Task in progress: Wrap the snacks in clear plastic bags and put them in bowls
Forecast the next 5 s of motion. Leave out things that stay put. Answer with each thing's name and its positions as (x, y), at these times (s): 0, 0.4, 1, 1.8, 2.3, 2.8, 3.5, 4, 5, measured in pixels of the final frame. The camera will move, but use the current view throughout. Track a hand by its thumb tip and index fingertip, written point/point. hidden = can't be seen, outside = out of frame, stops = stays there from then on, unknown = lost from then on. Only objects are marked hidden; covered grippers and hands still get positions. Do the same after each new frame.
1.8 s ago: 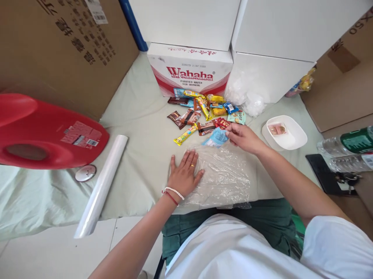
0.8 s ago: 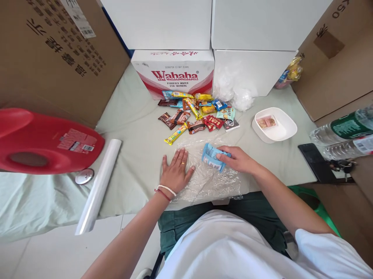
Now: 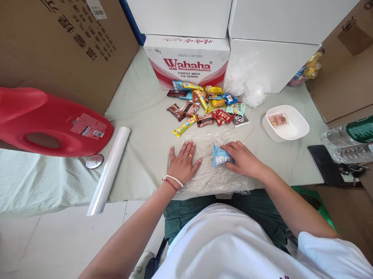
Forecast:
light blue snack packet: (222, 156) (213, 160) (214, 160) (214, 160) (213, 157) (210, 158) (211, 155) (201, 154) (295, 118)
clear plastic wrap sheet: (213, 175) (208, 174) (208, 161) (207, 152) (207, 154) (205, 159) (221, 155) (201, 154) (296, 118)
left hand: (200, 159)/(196, 143) (195, 157)/(194, 143) (179, 180)/(195, 160) (166, 167)/(169, 160) (207, 167)/(214, 159) unknown
right hand: (226, 162)/(219, 148) (219, 168)/(214, 152) (232, 181)/(224, 182) (215, 136)/(212, 128) (213, 149)/(210, 150) (218, 165)/(204, 164) (233, 157)/(232, 149) (200, 153)/(199, 153) (306, 119)/(305, 117)

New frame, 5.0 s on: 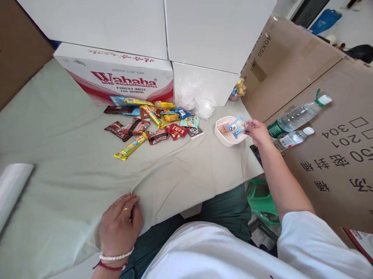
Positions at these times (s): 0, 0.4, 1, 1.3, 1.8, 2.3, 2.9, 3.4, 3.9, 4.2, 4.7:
light blue snack packet: (236, 127) (231, 135) stops
clear plastic wrap sheet: (236, 127) (231, 135) stops
clear plastic wrap sheet: hidden hidden (211, 88) (208, 146) (195, 177) (187, 180) (175, 181) (175, 176) (177, 177) (179, 178) (175, 182)
left hand: (136, 205)/(141, 199) (135, 205)/(140, 200) (131, 208)/(137, 202) (154, 188)/(159, 186) (181, 176)/(176, 183) (172, 177)/(162, 179) (128, 177)/(143, 175) (165, 191)/(166, 199) (169, 190)/(165, 197) (168, 192)/(161, 202) (159, 200)/(144, 201)
right hand: (243, 127)/(242, 125) (232, 124)/(232, 127) (217, 96)/(218, 88) (214, 148)/(215, 146) (206, 171)/(205, 172) (196, 173)/(196, 173) (192, 182)/(193, 172) (193, 179)/(196, 177) (194, 180)/(195, 179) (199, 176)/(200, 173) (186, 183)/(188, 185)

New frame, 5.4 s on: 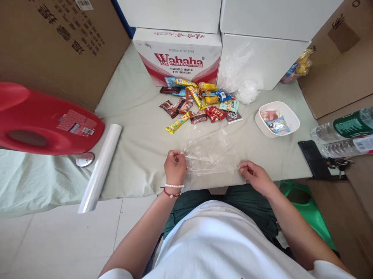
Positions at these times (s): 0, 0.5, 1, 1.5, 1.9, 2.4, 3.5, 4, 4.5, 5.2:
clear plastic wrap sheet: (212, 155) (213, 160) (208, 157) (209, 159) (213, 160) (212, 162) (204, 157) (206, 163) (206, 163) (204, 160)
long yellow snack bar: (178, 123) (178, 123) (178, 123) (181, 93) (189, 97) (211, 161) (198, 150) (198, 150) (203, 161) (211, 162)
long yellow snack bar: (195, 98) (195, 98) (195, 98) (192, 90) (192, 92) (211, 156) (198, 145) (198, 145) (202, 155) (208, 157)
long yellow snack bar: (185, 82) (185, 82) (185, 82) (185, 82) (185, 82) (185, 82) (180, 82) (197, 143) (201, 149) (209, 152)
left hand: (184, 151)/(182, 154) (196, 158)/(195, 144) (197, 172)/(192, 156) (196, 171)/(192, 155) (196, 171)/(192, 155) (189, 162)/(190, 150) (187, 159)/(187, 145) (188, 160)/(187, 146) (188, 161)/(187, 147) (171, 174)/(183, 158)
right hand: (241, 166)/(241, 167) (230, 144)/(228, 145) (217, 128)/(215, 128) (182, 104)/(184, 100) (194, 108)/(193, 99) (210, 166)/(211, 152) (184, 82)/(185, 81) (202, 145)/(198, 140) (206, 165)/(204, 148) (224, 185)/(218, 157)

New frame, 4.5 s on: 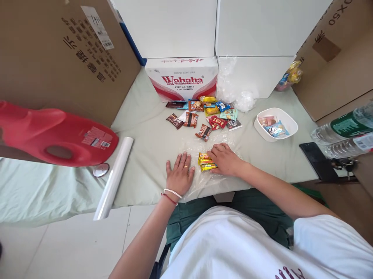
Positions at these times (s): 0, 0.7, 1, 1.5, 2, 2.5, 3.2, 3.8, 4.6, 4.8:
clear plastic wrap sheet: (210, 169) (208, 165) (209, 166) (207, 157) (207, 154) (212, 162) (215, 162) (213, 160) (204, 158) (208, 158)
long yellow snack bar: (207, 167) (214, 167) (214, 168) (214, 168) (217, 168) (208, 167) (209, 168) (213, 164) (200, 161) (203, 164)
long yellow snack bar: (206, 161) (211, 162) (212, 162) (212, 162) (215, 162) (208, 162) (210, 162) (213, 159) (201, 158) (204, 158)
long yellow snack bar: (205, 156) (212, 158) (211, 158) (211, 158) (212, 157) (209, 157) (213, 157) (213, 155) (203, 154) (208, 154)
left hand: (193, 167)/(191, 154) (177, 180)/(189, 164) (183, 194)/(190, 178) (160, 168)/(155, 162) (208, 169)/(214, 159) (188, 165)/(193, 159) (205, 160)/(200, 144) (213, 168)/(216, 164) (211, 178)/(215, 163) (201, 177)/(198, 164)
right hand: (211, 171)/(208, 154) (228, 188)/(220, 161) (236, 185)/(229, 178) (233, 148)/(231, 141) (211, 140)/(209, 135) (219, 167)/(207, 168) (219, 172)/(206, 170) (216, 177)/(213, 174) (210, 158)/(207, 159) (204, 168)/(202, 160)

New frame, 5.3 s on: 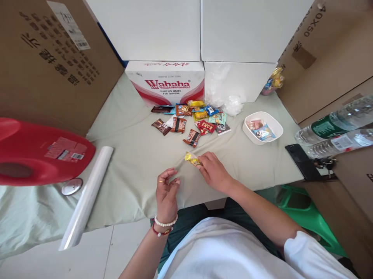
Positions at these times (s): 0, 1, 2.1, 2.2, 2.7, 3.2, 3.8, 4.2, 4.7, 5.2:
clear plastic wrap sheet: (193, 160) (265, 122) hidden hidden (271, 124) stops
clear plastic wrap sheet: hidden hidden (235, 70) (223, 96) (225, 178) (210, 177) (215, 192) (201, 173) (208, 176) (209, 172)
long yellow snack bar: (193, 160) (263, 123) hidden hidden (268, 126) stops
long yellow snack bar: (192, 159) (264, 121) hidden hidden (271, 124) stops
long yellow snack bar: (192, 157) (266, 119) hidden hidden (274, 122) stops
left hand: (178, 180)/(173, 173) (175, 189)/(173, 181) (177, 189)/(180, 185) (178, 185)/(178, 179) (193, 154)/(202, 146) (211, 171)/(205, 171) (204, 170)/(204, 174) (180, 165)/(182, 170) (193, 176)/(192, 163) (188, 176)/(186, 163)
right hand: (197, 165)/(194, 164) (264, 120)/(266, 119) (243, 70)/(243, 76) (237, 93)/(240, 99) (241, 160)/(234, 158) (225, 156)/(224, 156) (208, 173)/(209, 171) (223, 165)/(223, 165) (216, 162)/(215, 159) (231, 158)/(231, 151)

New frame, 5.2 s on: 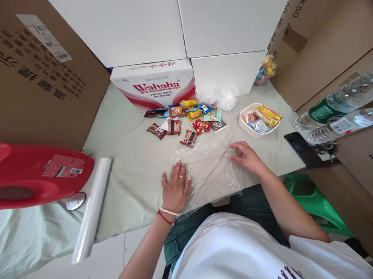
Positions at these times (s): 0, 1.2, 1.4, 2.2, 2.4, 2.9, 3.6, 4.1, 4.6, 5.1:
clear plastic wrap sheet: (210, 170) (211, 172) (210, 182) (207, 182) (208, 183) (209, 178) (207, 182) (207, 181) (204, 181) (203, 180)
black and white snack packet: (219, 126) (224, 138) (195, 176) (204, 168) (201, 168) (204, 168) (197, 166) (198, 165) (192, 164) (197, 165)
red snack packet: (204, 126) (204, 126) (204, 126) (204, 126) (204, 126) (206, 128) (200, 173) (202, 171) (197, 170) (203, 171)
left hand: (189, 177)/(186, 164) (190, 179)/(187, 165) (191, 180)/(187, 165) (191, 180)/(183, 164) (191, 180)/(183, 164) (191, 180)/(184, 163) (191, 179)/(185, 163) (192, 179)/(185, 163) (191, 179)/(184, 163) (175, 205)/(184, 185)
right hand: (230, 154)/(230, 147) (223, 143)/(223, 140) (207, 165)/(202, 171) (205, 178)/(200, 161) (201, 174)/(198, 160) (205, 132)/(203, 126) (205, 179)/(196, 166) (209, 169)/(200, 163) (204, 170)/(195, 161) (228, 201)/(218, 186)

